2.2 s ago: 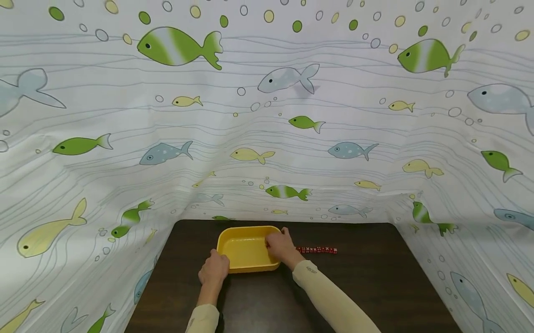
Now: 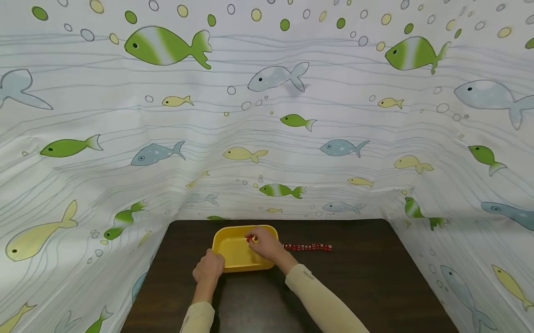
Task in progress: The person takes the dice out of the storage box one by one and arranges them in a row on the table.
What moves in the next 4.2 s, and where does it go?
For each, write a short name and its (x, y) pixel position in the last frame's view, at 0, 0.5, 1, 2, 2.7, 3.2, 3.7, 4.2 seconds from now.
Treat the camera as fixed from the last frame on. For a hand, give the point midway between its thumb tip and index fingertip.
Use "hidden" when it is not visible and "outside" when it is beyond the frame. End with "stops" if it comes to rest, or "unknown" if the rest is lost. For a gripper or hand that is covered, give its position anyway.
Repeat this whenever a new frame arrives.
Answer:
red die: (249, 239) (271, 232) (295, 240) (340, 245) (340, 246) (340, 247) (336, 246) (335, 246)
right hand: (242, 243) (264, 234) (290, 242) (335, 248) (335, 250) (336, 251) (330, 249) (331, 249)

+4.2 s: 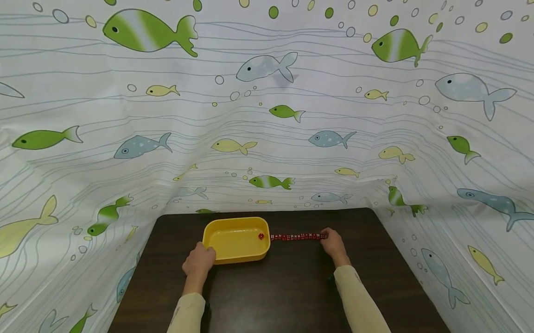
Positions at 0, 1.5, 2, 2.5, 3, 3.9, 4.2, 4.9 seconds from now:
right hand: (319, 238) (277, 229) (258, 231) (247, 239) (251, 239) (252, 242) (252, 244) (246, 245)

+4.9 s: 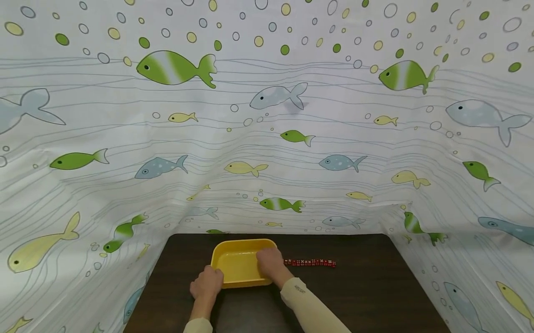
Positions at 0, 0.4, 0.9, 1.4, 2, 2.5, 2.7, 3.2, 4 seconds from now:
red die: hidden hidden (247, 256) (253, 252) (271, 243) (296, 238) (305, 238) (327, 239) (341, 257)
right hand: (256, 266) (246, 268) (241, 263) (245, 256) (264, 247) (289, 242) (298, 242) (322, 243) (337, 260)

